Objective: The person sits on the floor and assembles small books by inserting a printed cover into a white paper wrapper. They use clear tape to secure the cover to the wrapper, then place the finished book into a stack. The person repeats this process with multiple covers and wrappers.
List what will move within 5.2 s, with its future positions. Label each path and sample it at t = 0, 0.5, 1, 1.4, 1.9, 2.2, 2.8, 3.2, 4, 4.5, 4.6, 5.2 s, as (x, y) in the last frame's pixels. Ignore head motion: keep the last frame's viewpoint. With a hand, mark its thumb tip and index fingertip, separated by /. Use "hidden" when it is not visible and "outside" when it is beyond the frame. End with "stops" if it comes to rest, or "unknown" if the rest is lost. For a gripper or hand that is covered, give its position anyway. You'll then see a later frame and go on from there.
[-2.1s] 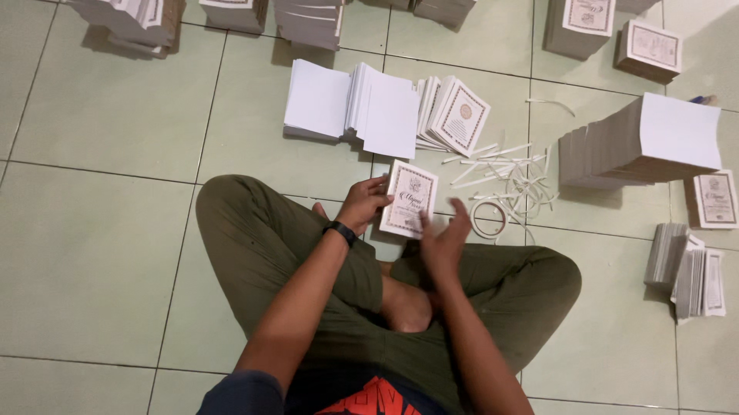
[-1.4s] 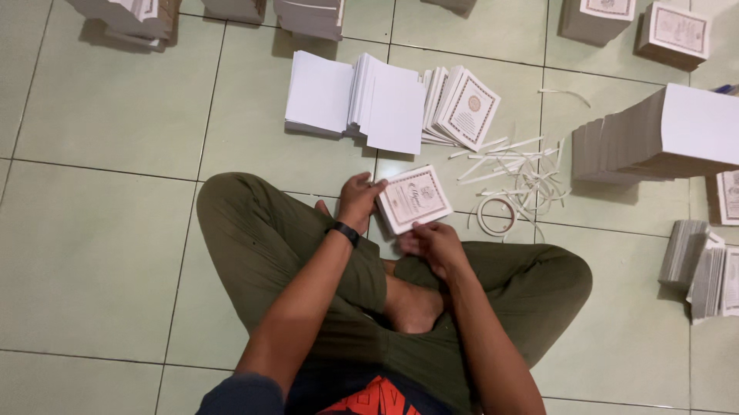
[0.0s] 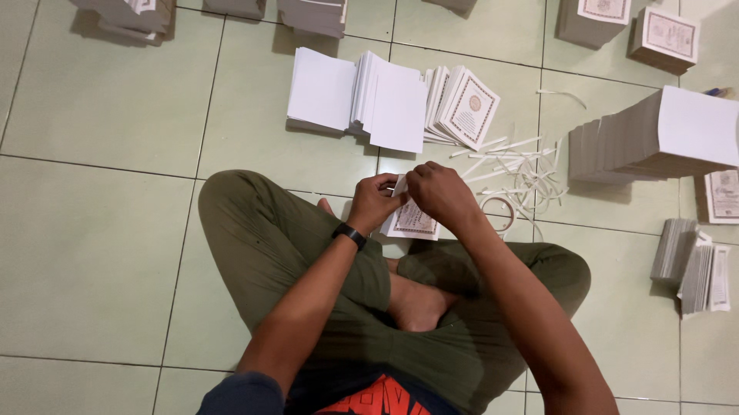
small book with ornate printed title page: (412, 214) (409, 217) (409, 217) (410, 217) (411, 216) (410, 218) (407, 221) (405, 225) (412, 200) (426, 191) stops
blank white paper sheet: (397, 112) (397, 112) (397, 112) (397, 112) (397, 112) (397, 112) (397, 112) (397, 112) (397, 112) (397, 112) (402, 113) (396, 129)
thin white tape backing strip: hidden hidden hidden hidden hidden hidden hidden hidden (533, 183) (508, 195) (510, 193) (526, 191)
left hand: (412, 196)/(406, 180) (411, 195)/(405, 180) (410, 193)/(403, 180) (412, 195)/(404, 180) (411, 195)/(404, 180) (412, 194)/(404, 180) (409, 190)/(404, 179) (407, 191)/(404, 179) (400, 184)/(393, 170) (382, 172)/(365, 156) (393, 151)/(363, 147) (374, 164)/(364, 157)
right hand: (414, 184)/(418, 186) (408, 186)/(416, 186) (410, 185)/(409, 183) (411, 183)/(410, 179) (414, 185)/(412, 180) (412, 184)/(410, 180) (411, 183)/(412, 182) (411, 183)/(413, 184) (551, 184)/(547, 189) (520, 197)/(520, 199) (520, 190)/(518, 201) (528, 200)/(542, 186)

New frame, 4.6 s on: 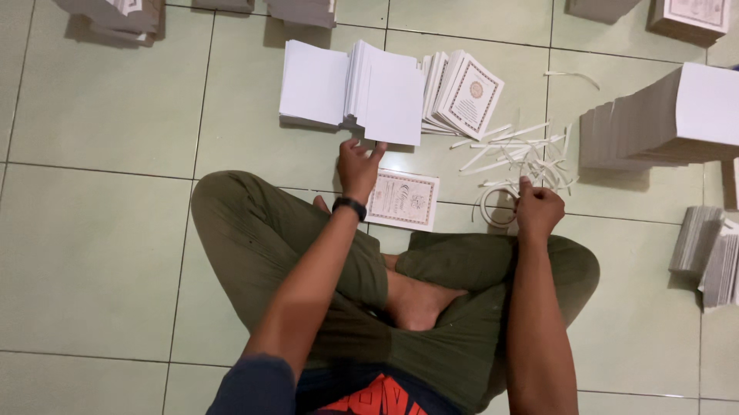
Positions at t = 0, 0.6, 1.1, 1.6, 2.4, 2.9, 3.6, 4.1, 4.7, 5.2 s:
folded printed insert with gold medallion: (472, 96) (472, 96) (472, 96) (469, 95) (467, 128) (416, 242) (431, 239) (413, 261) (405, 199) (403, 200)
blank white paper sheet: (394, 105) (386, 123) (415, 220) (365, 95) (394, 108) stops
thin white tape backing strip: (512, 184) (529, 182) hidden hidden hidden hidden hidden hidden hidden hidden
left hand: (386, 146)/(357, 142) (365, 160)/(356, 153) (373, 204)/(373, 206) (360, 132)/(357, 134) (401, 158)/(391, 128) (402, 232)/(413, 223) (391, 213)/(391, 205) (386, 229)/(384, 211) (368, 171)/(366, 165) (375, 182)/(368, 171)
right hand: (523, 181)/(521, 193) (530, 192)/(546, 177) (446, 226)/(449, 212) (455, 143)/(477, 113) (466, 149)/(471, 155) (436, 240)/(441, 223) (479, 238)/(487, 220) (467, 247)/(459, 237) (435, 194)/(447, 179) (432, 200)/(440, 191)

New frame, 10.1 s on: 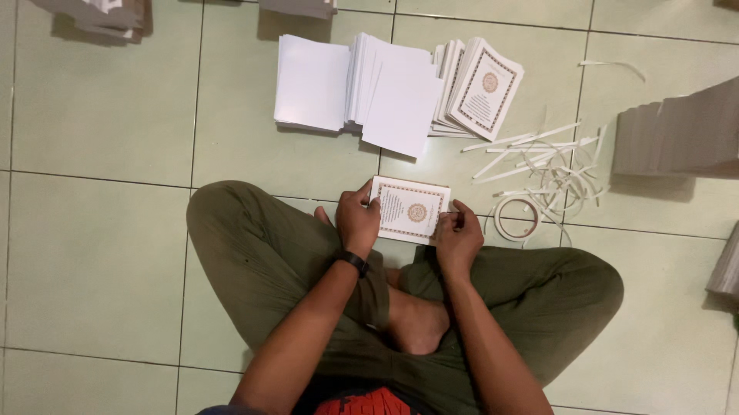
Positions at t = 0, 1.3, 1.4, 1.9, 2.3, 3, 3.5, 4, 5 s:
folded printed insert with gold medallion: (410, 211) (409, 212) (409, 214) (406, 213) (401, 215) (409, 214) (410, 216) (402, 226) (424, 211)
left hand: (374, 200)/(369, 180) (380, 182)/(381, 171) (381, 182)/(383, 174) (380, 179)/(383, 175) (382, 180)/(382, 176) (370, 184)/(379, 187) (411, 186)/(410, 184) (404, 205)/(396, 197) (383, 205)/(400, 185)
right hand: (445, 216)/(453, 204) (442, 199)/(457, 184) (439, 198)/(457, 182) (419, 186)/(433, 174) (401, 184)/(409, 185) (441, 191)/(445, 188) (437, 190)/(450, 185) (421, 229)/(433, 209) (441, 214)/(450, 196)

